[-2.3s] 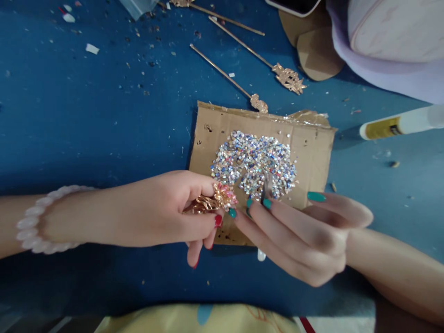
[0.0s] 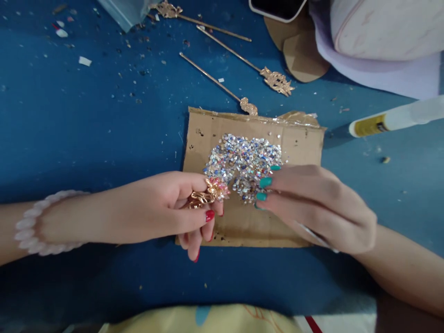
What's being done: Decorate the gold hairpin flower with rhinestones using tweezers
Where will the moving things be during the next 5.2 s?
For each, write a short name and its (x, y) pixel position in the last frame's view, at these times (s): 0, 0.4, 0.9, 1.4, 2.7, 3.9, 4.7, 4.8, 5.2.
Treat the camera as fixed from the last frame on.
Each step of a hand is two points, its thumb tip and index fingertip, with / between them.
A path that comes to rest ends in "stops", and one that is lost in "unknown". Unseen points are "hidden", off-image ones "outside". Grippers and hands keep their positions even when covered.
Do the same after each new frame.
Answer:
gold hairpin with pink flower: (203, 197) (203, 197) (203, 196) (202, 196) (203, 186) stops
metal tweezers: (286, 195) (306, 184) (307, 175) (301, 166) (305, 163) (296, 166) (294, 174) (296, 174) (300, 183)
left hand: (214, 230)/(217, 219) (219, 230)/(213, 219) (220, 229)/(212, 218) (216, 227)/(212, 218) (224, 203)/(222, 201) (214, 201)/(225, 202) (215, 200)/(225, 203) (215, 199)/(224, 203) (217, 202)/(229, 204)

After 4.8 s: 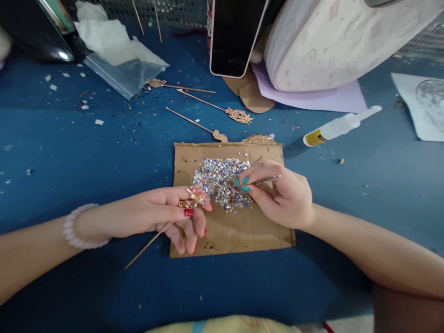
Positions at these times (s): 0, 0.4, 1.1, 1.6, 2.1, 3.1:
metal tweezers: (257, 182) (260, 189) (248, 211) (251, 212) (255, 201) (257, 211)
left hand: (199, 211)/(208, 214) (200, 213)/(210, 213) (199, 213)/(213, 211) (202, 213)/(210, 215) (204, 213)/(208, 220) (203, 220)/(197, 237)
right hand: (243, 180)/(243, 192) (242, 187)/(244, 199) (232, 210)/(235, 219) (229, 216)/(237, 219) (232, 208)/(247, 210) (232, 223)/(243, 228)

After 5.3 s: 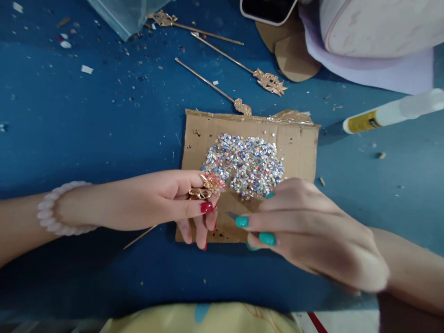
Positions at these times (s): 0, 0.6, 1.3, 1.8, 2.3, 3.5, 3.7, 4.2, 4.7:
metal tweezers: (291, 248) (282, 215) (282, 210) (293, 196) (269, 202) (298, 225) (307, 225) (289, 244) (311, 222)
left hand: (225, 222)/(209, 221) (225, 225)/(212, 219) (221, 212)/(212, 220) (221, 219)/(204, 220) (217, 209)/(204, 225) (217, 200)/(229, 209) (221, 207)/(228, 211) (219, 209)/(225, 210) (228, 207)/(228, 210)
right hand: (258, 225)/(258, 247) (250, 212)/(255, 229) (245, 215)/(259, 230) (254, 205)/(273, 205) (245, 196)/(245, 210) (262, 220)/(265, 239) (264, 219)/(267, 233) (258, 235)/(257, 256) (264, 222)/(262, 229)

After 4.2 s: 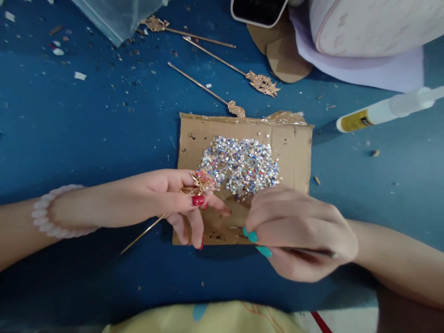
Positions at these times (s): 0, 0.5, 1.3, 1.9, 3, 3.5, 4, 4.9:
gold hairpin with pink flower: (192, 190) (192, 189) (195, 191) (193, 186) (218, 225) (217, 224) (221, 222) (214, 224)
metal tweezers: (283, 245) (304, 222) (290, 158) (284, 167) hidden hidden (310, 172) (295, 191)
left hand: (214, 211)/(221, 211) (223, 209)/(224, 211) (215, 222)/(203, 217) (216, 203)/(201, 207) (231, 243)/(222, 250) (232, 240)/(220, 248) (233, 249)/(223, 239) (232, 247)/(219, 239)
right hand: (253, 236)/(251, 258) (259, 224)/(257, 231) (283, 163)/(261, 151) (247, 184)/(259, 169) unknown

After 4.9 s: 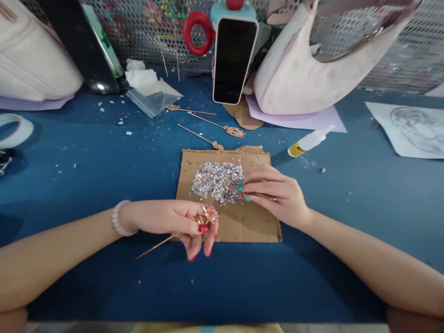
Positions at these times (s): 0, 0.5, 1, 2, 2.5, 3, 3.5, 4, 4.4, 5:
metal tweezers: (257, 194) (250, 199) (257, 193) (258, 203) (257, 205) (268, 199) (267, 196) (265, 196) (260, 197) (267, 200)
left hand: (212, 230)/(206, 236) (208, 224)/(212, 232) (208, 223)/(212, 232) (216, 225)/(214, 233) (215, 229)/(212, 234) (213, 230)/(213, 234) (210, 224)/(215, 233) (212, 227)/(213, 234) (214, 229)/(214, 233) (211, 230)/(211, 236)
right hand: (240, 195)/(235, 196) (234, 199)/(233, 205) (242, 194)/(241, 200) (241, 204)/(239, 213) (241, 205)/(240, 211) (245, 197)/(243, 201) (248, 190)/(241, 198) (248, 194)/(242, 204) (242, 193)/(239, 202) (247, 195)/(242, 203)

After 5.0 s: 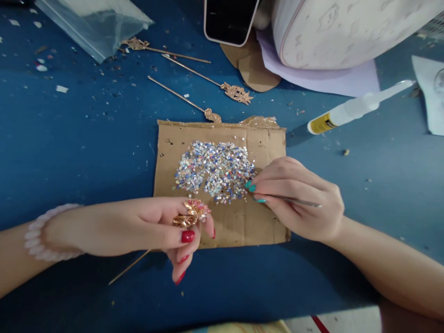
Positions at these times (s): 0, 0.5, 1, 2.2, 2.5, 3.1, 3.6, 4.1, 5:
metal tweezers: (283, 198) (289, 197) (285, 196) (283, 200) (286, 195) (286, 193) (287, 190) (286, 181) (292, 173)
left hand: (205, 237)/(205, 244) (201, 234)/(206, 242) (198, 237)/(203, 244) (197, 237)/(206, 242) (197, 235)/(204, 244) (199, 233)/(204, 245) (201, 230)/(194, 251) (206, 238)/(201, 245) (200, 235)/(206, 242)
right hand: (253, 188)/(247, 201) (255, 191)/(251, 203) (260, 194)/(253, 205) (251, 195)/(248, 203) (257, 194)/(253, 201) (257, 190)/(256, 202) (260, 190)/(256, 199) (264, 177)/(259, 190) (267, 173)/(262, 183)

